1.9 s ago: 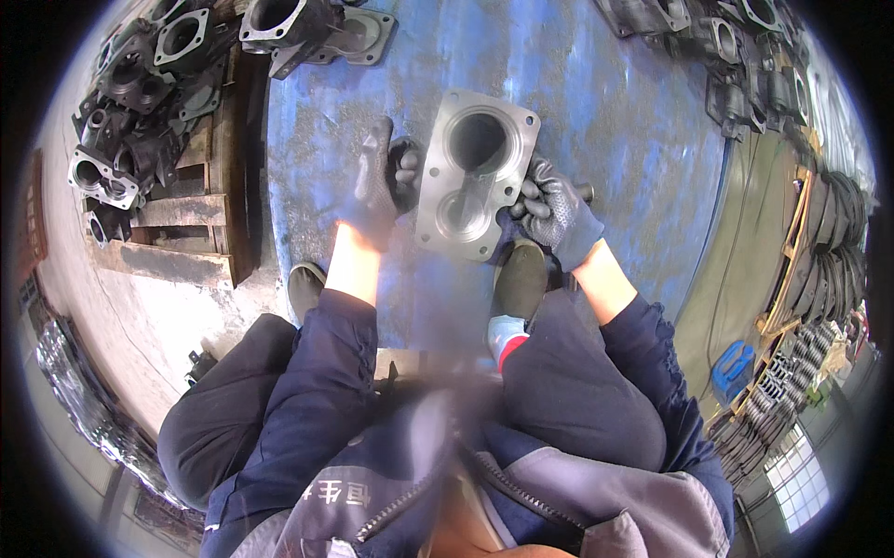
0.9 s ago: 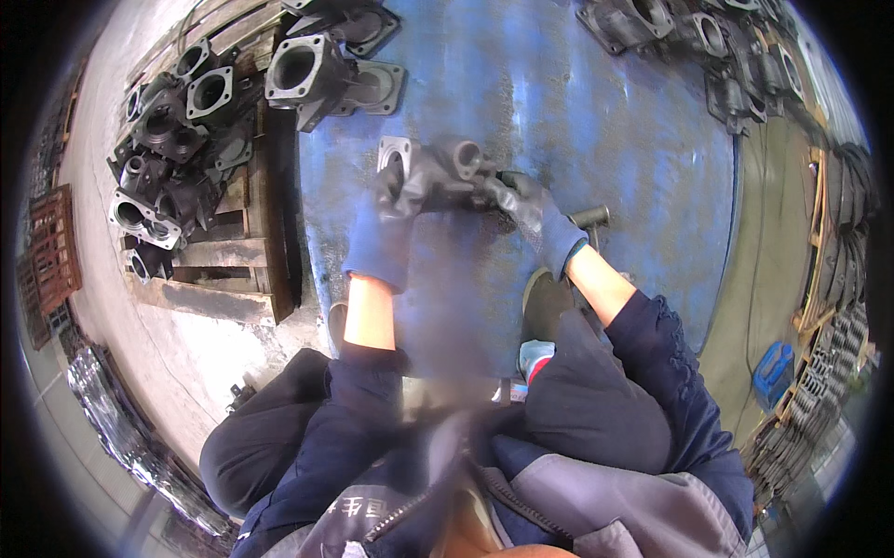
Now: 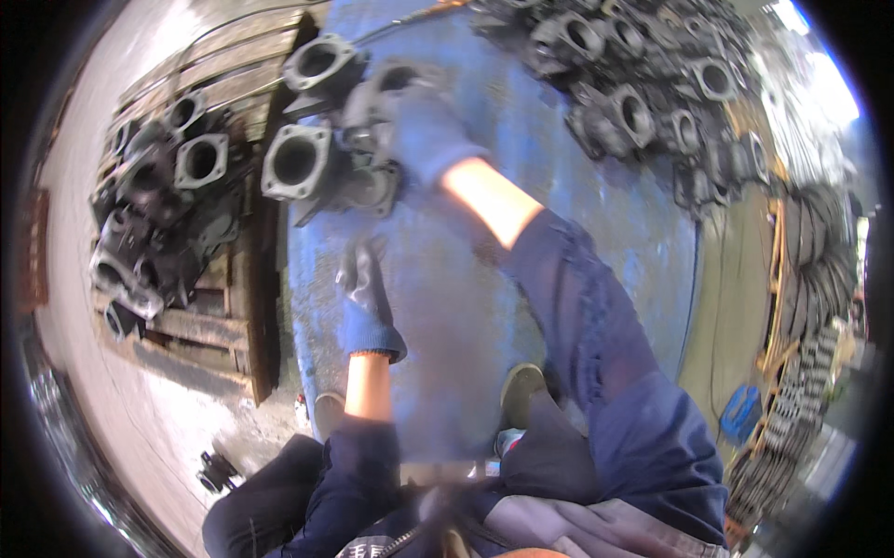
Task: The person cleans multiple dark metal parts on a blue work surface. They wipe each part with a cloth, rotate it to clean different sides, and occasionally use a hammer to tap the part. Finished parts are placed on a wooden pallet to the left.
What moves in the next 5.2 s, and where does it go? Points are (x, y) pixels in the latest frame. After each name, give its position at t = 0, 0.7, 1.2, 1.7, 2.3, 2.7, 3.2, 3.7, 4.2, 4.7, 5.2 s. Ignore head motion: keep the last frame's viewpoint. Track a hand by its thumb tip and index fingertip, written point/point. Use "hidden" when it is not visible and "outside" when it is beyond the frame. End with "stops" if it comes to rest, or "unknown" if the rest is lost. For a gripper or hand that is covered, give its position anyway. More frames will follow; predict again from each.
dark cast metal flanged housing: (394, 100) (404, 146) stops
dark cast metal flanged housing: (613, 121) (603, 119) (548, 205) (476, 309) (478, 309) (487, 330) (508, 321) (509, 323) (512, 324) (507, 330) (502, 327)
left hand: (362, 243)/(363, 231) (416, 264)/(417, 251) (407, 259)/(418, 254) (413, 290)/(411, 299) (428, 296)/(435, 311) (460, 312)/(447, 328) (459, 307)/(462, 315) (463, 324)/(460, 331) (461, 314)/(462, 328) (454, 327)/(460, 314) (453, 329)/(451, 330)
right hand: (381, 126)/(385, 119) (594, 114)/(609, 110) (538, 211)/(541, 212) (471, 347)/(480, 332) (522, 296)/(505, 297) (525, 320)/(525, 312) (552, 302)/(535, 306) (554, 312)/(547, 319) (558, 323)/(555, 325) (557, 341)/(558, 336) (555, 325)/(553, 330)

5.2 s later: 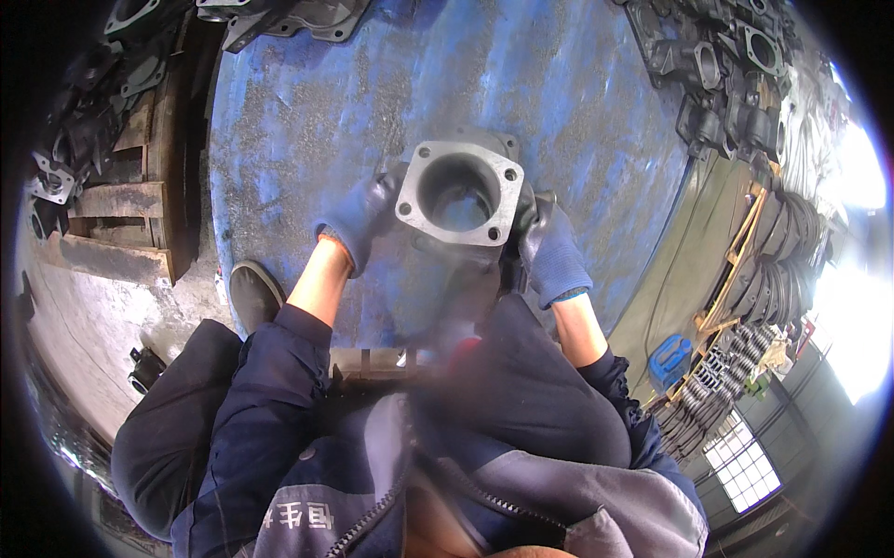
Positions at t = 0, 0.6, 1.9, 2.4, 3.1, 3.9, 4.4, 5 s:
dark cast metal flanged housing: (462, 195) (487, 201) (516, 184) (502, 167) (435, 163) (409, 181) (418, 164) (443, 174)
left hand: (402, 190)/(399, 191) (425, 202)/(422, 202) (432, 140)/(449, 165) (394, 109)/(446, 148) (364, 156)/(374, 127) (412, 195)/(405, 155) (363, 160)/(387, 148) (366, 103)/(378, 136)
right hand: (527, 206)/(522, 212) (530, 209)/(528, 202) (572, 191)/(550, 183) (590, 182)/(553, 175) (470, 228)/(496, 177) (398, 257)/(451, 199) (430, 206)/(458, 189) (509, 169)/(502, 170)

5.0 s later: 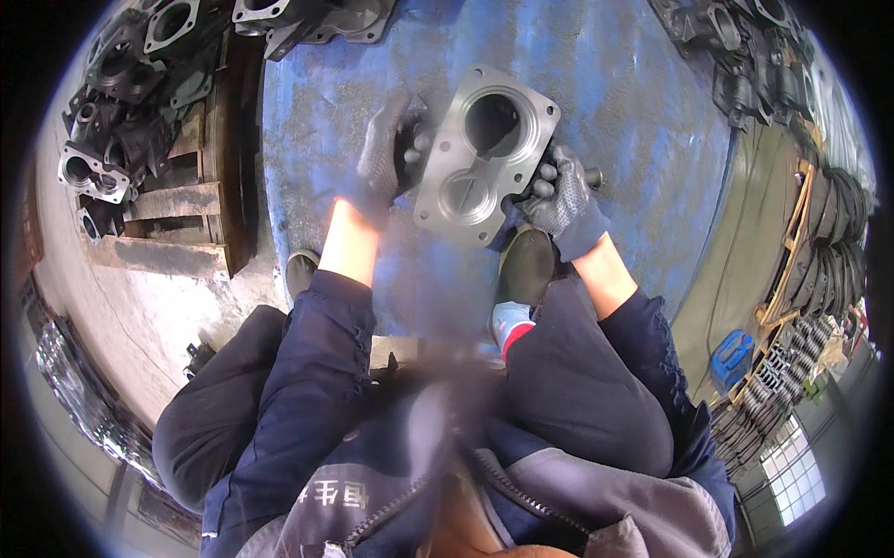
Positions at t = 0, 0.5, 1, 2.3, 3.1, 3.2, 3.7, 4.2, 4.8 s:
dark cast metal flanged housing: (486, 156) (495, 138) (453, 104) (454, 152) (456, 149) (454, 148) (452, 148) (450, 150) (451, 142)
steel hammer: (592, 179) (592, 179) (577, 182) (548, 133) (553, 139) (581, 124) (510, 144) (511, 163) (544, 121)
left hand: (404, 94)/(419, 124) (510, 168)/(486, 117) (436, 145)/(423, 108) (417, 183)/(413, 153) (420, 190)/(427, 153) (423, 182)/(424, 142) (426, 183)/(429, 148) (429, 177)/(425, 145) (411, 176)/(412, 151)
right hand: (550, 148)/(544, 150) (627, 166)/(628, 171) (559, 199)/(571, 200) (549, 185)/(529, 180) (525, 201)/(524, 174) (541, 187)/(540, 165) (518, 179)/(508, 195) (517, 187)/(506, 196) (532, 175)/(515, 187)

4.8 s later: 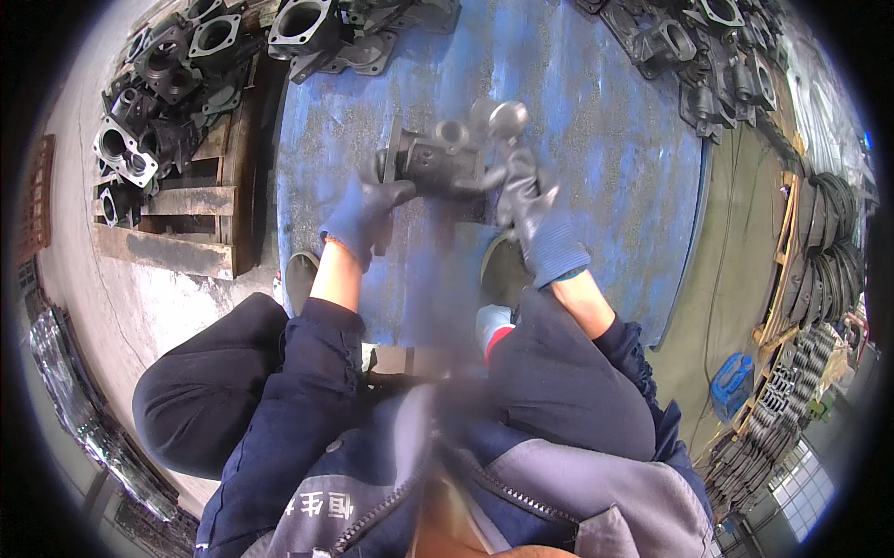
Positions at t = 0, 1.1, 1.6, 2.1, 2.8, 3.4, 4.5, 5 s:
steel hammer: (501, 121) (515, 97) (536, 69) (485, 71) (570, 63) (517, 76) (510, 71) (559, 66)
right hand: (503, 179)/(490, 192) (507, 163)/(501, 171) (463, 56)/(447, 69) (430, 88)/(424, 85) (468, 81)/(460, 66) (446, 95)/(449, 85) (437, 87)/(442, 85) (453, 83)/(448, 95)

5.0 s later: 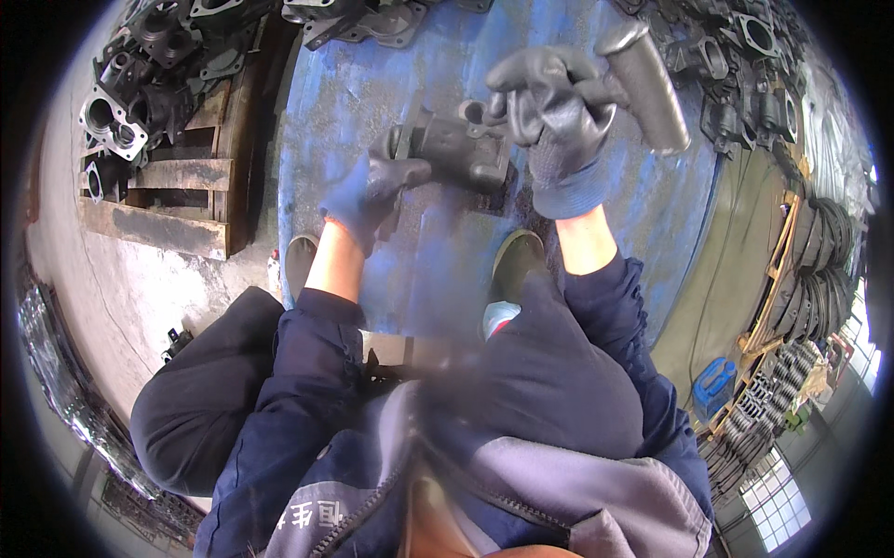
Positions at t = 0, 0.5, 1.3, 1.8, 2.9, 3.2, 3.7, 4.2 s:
dark cast metal flanged housing: (458, 149) (457, 152) (438, 167) (445, 169) (452, 144) (441, 141) stops
steel hammer: (641, 88) (605, 76) (563, 141) (563, 141) (562, 142) (562, 142) (570, 132) (570, 132)
left hand: (422, 160)/(421, 144) (420, 176)/(424, 148) (408, 199)/(408, 168) (406, 196)/(409, 165) (443, 175)/(449, 142) (453, 171)/(465, 152) (363, 122)/(355, 102) (384, 160)/(388, 150)
right hand: (516, 76)/(498, 85) (527, 87)/(524, 94) (464, 167)/(492, 125) (498, 161)/(511, 136) (558, 174)/(563, 156) (576, 167)/(588, 165) (505, 134)/(514, 123) (482, 114)/(490, 118)

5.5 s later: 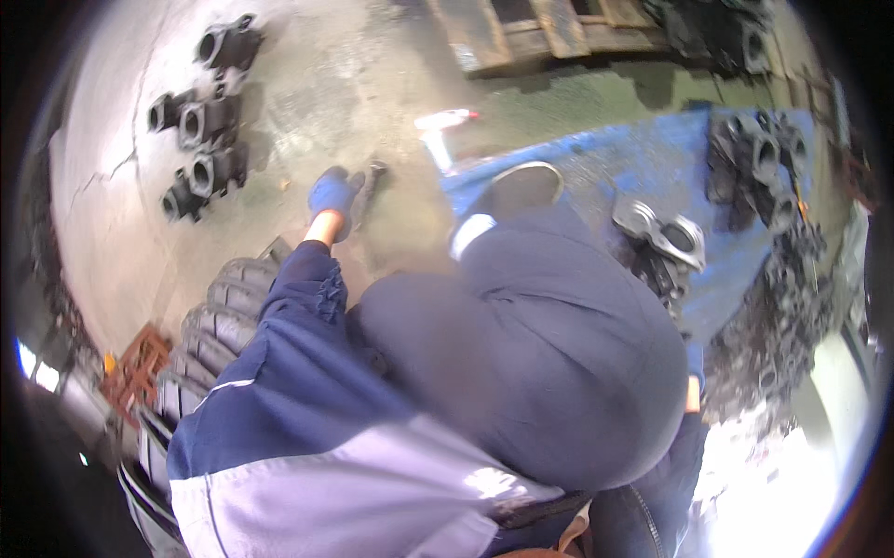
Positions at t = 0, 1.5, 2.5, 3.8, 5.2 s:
steel hammer: hidden (747, 316) (793, 352) (799, 299) (792, 283)
steel punch tool: (370, 190) (662, 176) (672, 205) (667, 194) (672, 203)
left hand: (360, 175)/(341, 172) (660, 199)/(671, 183) (659, 220)/(676, 203) (662, 194)/(671, 201) (665, 223)/(679, 213)
right hand: (662, 334)/(661, 344) (729, 342)/(705, 337) (730, 317)/(745, 300) (729, 329)/(712, 310) (731, 339)/(704, 307)

